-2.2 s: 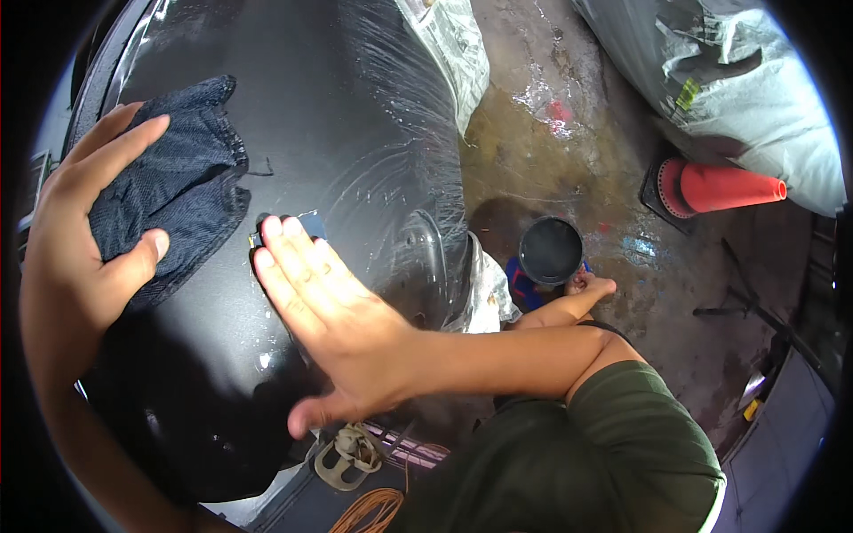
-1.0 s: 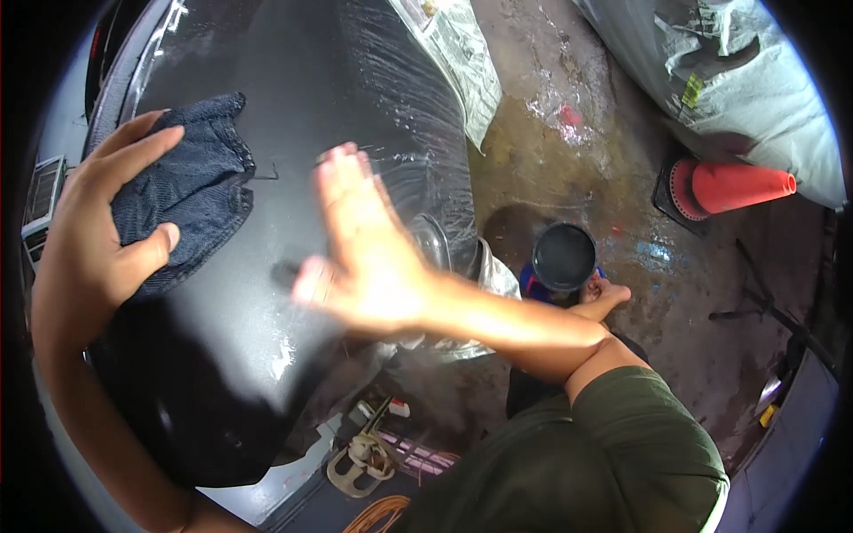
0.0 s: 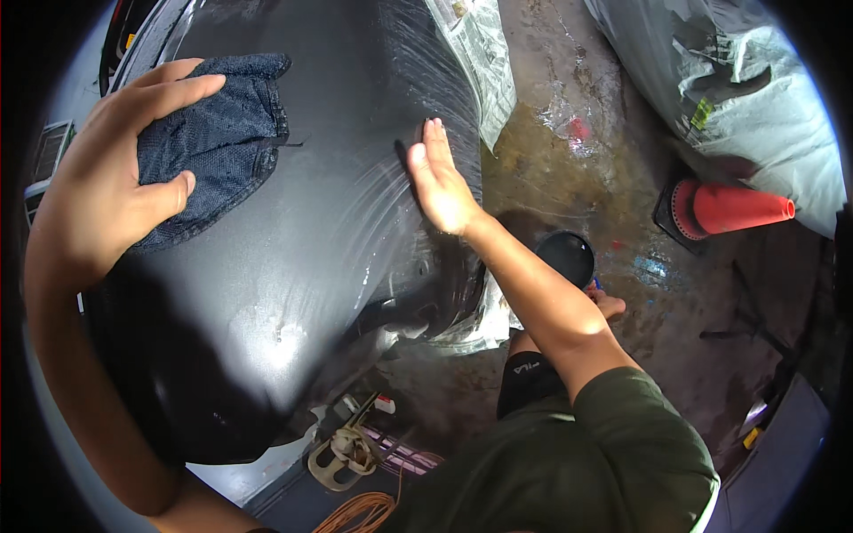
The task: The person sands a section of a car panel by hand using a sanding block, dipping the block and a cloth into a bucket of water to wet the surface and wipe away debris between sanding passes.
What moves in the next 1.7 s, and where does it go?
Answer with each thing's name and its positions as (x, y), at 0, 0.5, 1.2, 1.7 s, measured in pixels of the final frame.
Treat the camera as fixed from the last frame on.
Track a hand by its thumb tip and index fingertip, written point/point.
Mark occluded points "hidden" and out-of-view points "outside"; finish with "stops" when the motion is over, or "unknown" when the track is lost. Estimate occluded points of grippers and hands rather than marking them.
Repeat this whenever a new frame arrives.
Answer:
dark blue cloth: (208, 147) (194, 167) stops
blue and yellow sanding block: (323, 228) (323, 239) (345, 191) (282, 297)
left hand: (154, 183)/(199, 80) (143, 204)/(183, 109) (156, 201)/(192, 106) (147, 210)/(186, 113)
right hand: (389, 165)/(426, 127) (299, 321)/(329, 197) (308, 310)/(326, 175) (313, 463)/(245, 319)

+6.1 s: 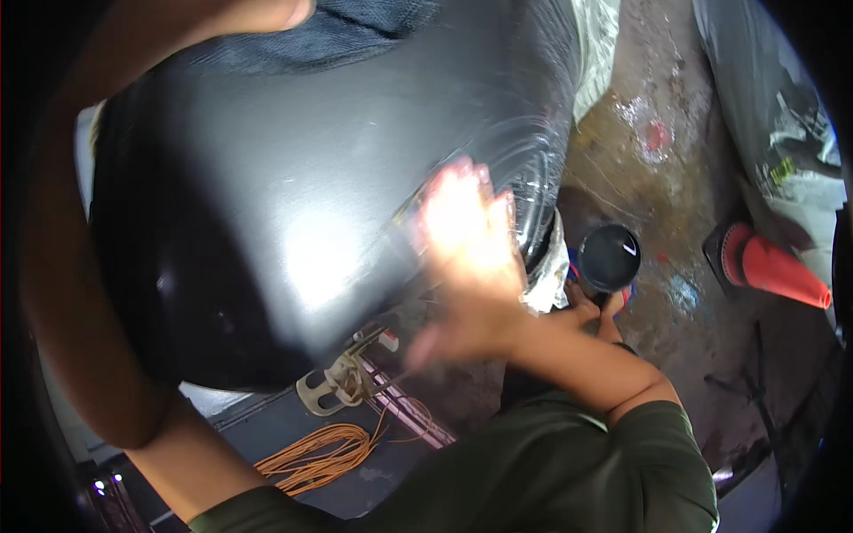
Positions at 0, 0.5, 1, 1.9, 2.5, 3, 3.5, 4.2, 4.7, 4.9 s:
dark blue cloth: (327, 27) outside hidden outside outside outside outside hidden outside outside
blue and yellow sanding block: (446, 213) (446, 199) (425, 164) (356, 211) (297, 41) (338, 37) (335, 40) (291, 164) outside outside
right hand: (408, 298)/(463, 165) (389, 360)/(413, 188) (403, 293)/(428, 113) (344, 308)/(320, 160) (278, 222)/(264, 49) (311, 197)/(301, 36) (316, 88)/outside (338, 284)/(250, 129) (315, 34)/outside (320, 17)/outside

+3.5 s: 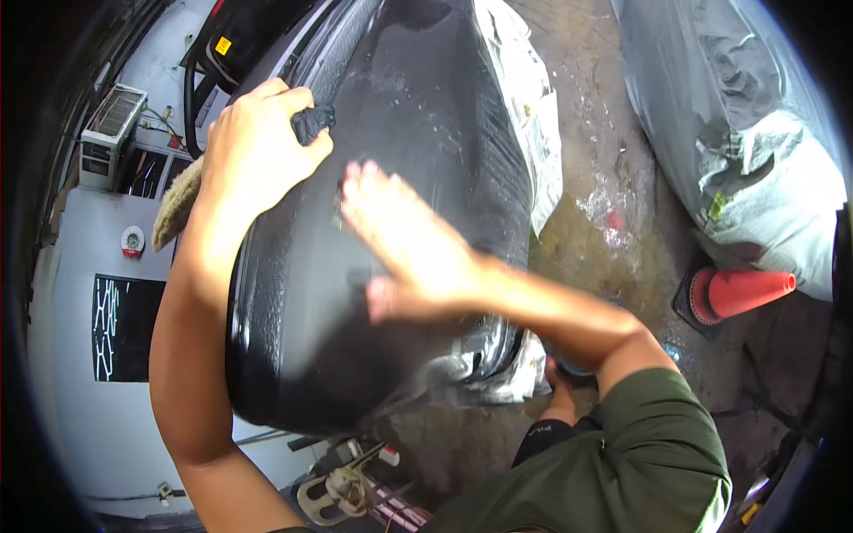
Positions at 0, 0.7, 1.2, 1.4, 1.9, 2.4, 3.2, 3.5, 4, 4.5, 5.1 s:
dark blue cloth: (307, 124) (293, 89) (295, 87) (293, 86) (295, 89) (290, 105) hidden hidden hidden hidden hidden
blue and yellow sanding block: (373, 207) (349, 285) (385, 119) (384, 122) (351, 325) (368, 259) (359, 397) (365, 385) (458, 323) (395, 373) (398, 278)
left hand: (314, 133)/(297, 112) (317, 93)/(288, 86) (324, 94)/(294, 87) (322, 95)/(296, 87) (315, 97)/(287, 77) (320, 93)/(293, 84) (325, 88)/(298, 76) (335, 101)/(313, 93) (332, 86)/(305, 77) (326, 103)/(299, 96) (319, 84)/(293, 90)
right hand: (362, 238)/(369, 146) (377, 364)/(323, 260) (358, 199)/(361, 111) (361, 187)/(365, 101) (366, 336)/(319, 222) (357, 441)/(314, 327) (420, 463)/(342, 421) (418, 467)/(335, 438) (473, 386)/(422, 363) (435, 426)/(371, 427) (410, 372)/(373, 260)

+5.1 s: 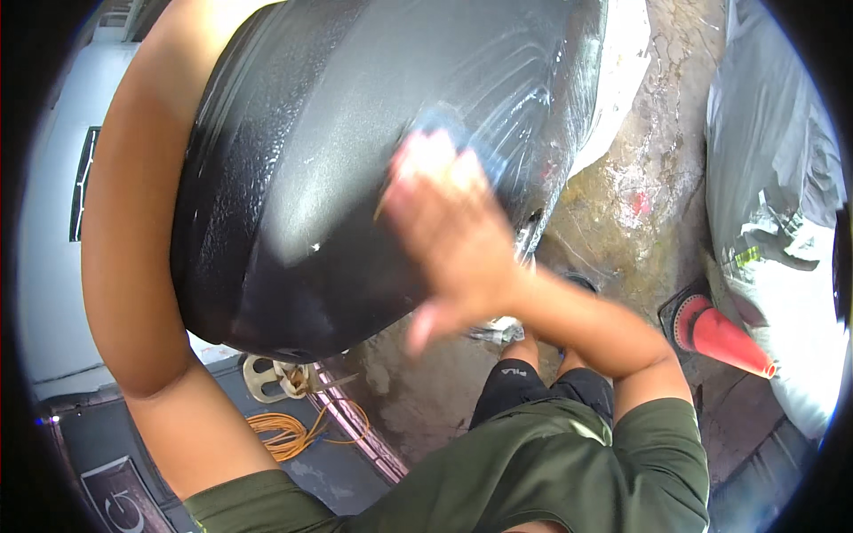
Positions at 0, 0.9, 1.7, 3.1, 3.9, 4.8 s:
blue and yellow sanding block: (443, 173) (463, 34) (454, 145) outside (504, 52) (566, 60)
left hand: outside outside outside outside outside (413, 8)/outside
right hand: (416, 295)/(419, 139) (397, 215)/(403, 64) (421, 238)/(442, 108) (474, 35)/outside (422, 119)/(501, 25) (527, 67)/(569, 37)

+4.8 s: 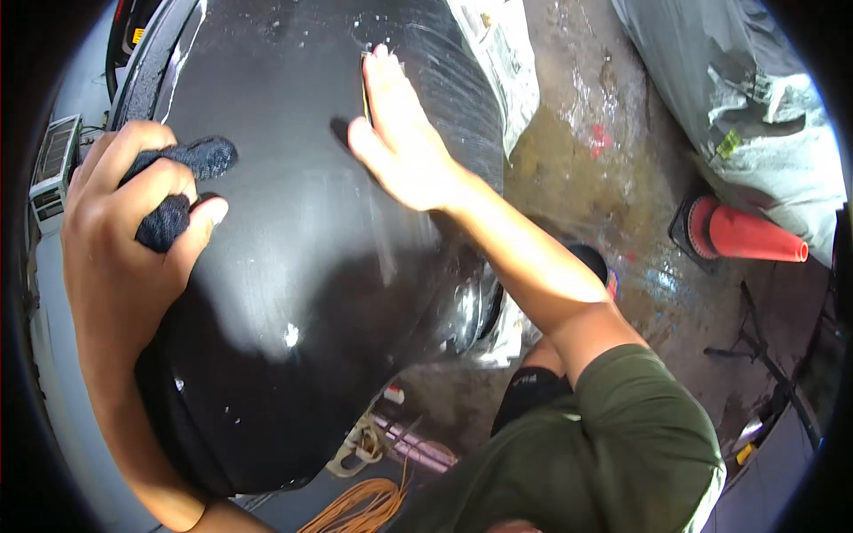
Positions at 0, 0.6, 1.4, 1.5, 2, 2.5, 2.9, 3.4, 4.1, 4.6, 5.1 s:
dark blue cloth: (171, 189) (179, 189) (168, 211) (169, 201) (176, 183) (171, 202) (173, 191) (166, 207) (174, 192) (169, 211) (186, 199)
blue and yellow sanding block: (382, 93) (409, 104) (390, 215) (406, 236) (399, 88) (368, 251) (384, 98) (393, 220) (395, 98) (383, 243) (388, 239)
left hand: (185, 213)/(163, 201) (188, 214)/(168, 199) (179, 244)/(159, 223) (179, 230)/(158, 210) (194, 212)/(162, 197) (180, 226)/(157, 203) (173, 216)/(157, 196) (160, 227)/(145, 202) (189, 220)/(172, 201) (176, 231)/(162, 196) unknown
right hand: (340, 140)/(377, 62) (368, 165)/(403, 78) (371, 315)/(371, 195) (374, 300)/(380, 182) (348, 171)/(385, 86) (369, 303)/(342, 195) (366, 228)/(363, 108) (392, 323)/(364, 190) (365, 213)/(380, 106) (367, 287)/(355, 167) (352, 205)/(352, 102)

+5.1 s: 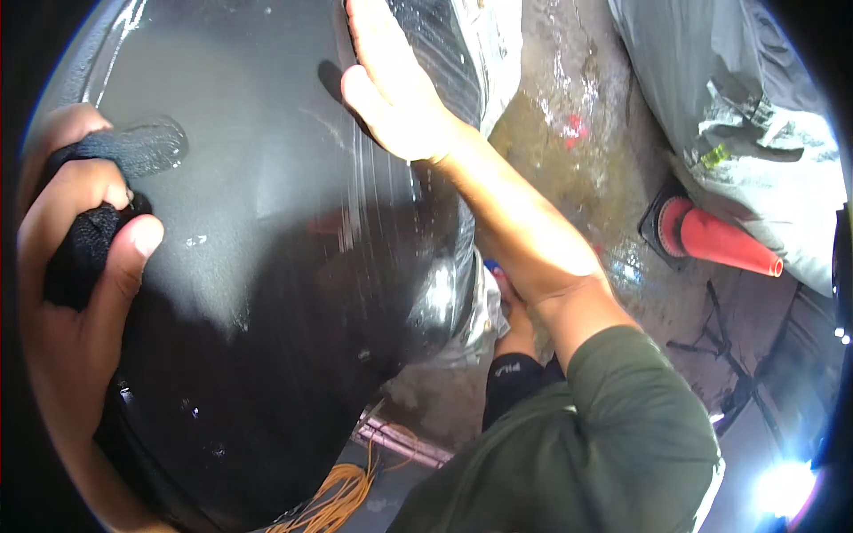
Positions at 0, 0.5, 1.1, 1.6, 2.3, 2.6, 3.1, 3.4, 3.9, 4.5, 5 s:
dark blue cloth: (123, 216) (144, 201) (130, 317) (127, 315) (125, 305) (126, 306) (131, 292) (130, 294) (129, 282) (121, 263) (109, 211)
blue and yellow sanding block: (365, 249) (371, 244) (361, 75) (358, 236) (354, 148) (360, 205) (369, 75) (380, 113) (396, 166) (481, 222) (527, 264)
right hand: (322, 207)/(327, 80) (361, 347)/(336, 196) (314, 239)/(321, 96) (328, 340)/(301, 185) (321, 255)/(335, 111) (327, 286)/(334, 139) (317, 195)/(361, 64) (306, 161)/(354, 47) (411, 181)/(434, 125) (518, 211)/(498, 174) (544, 254)/(539, 234)

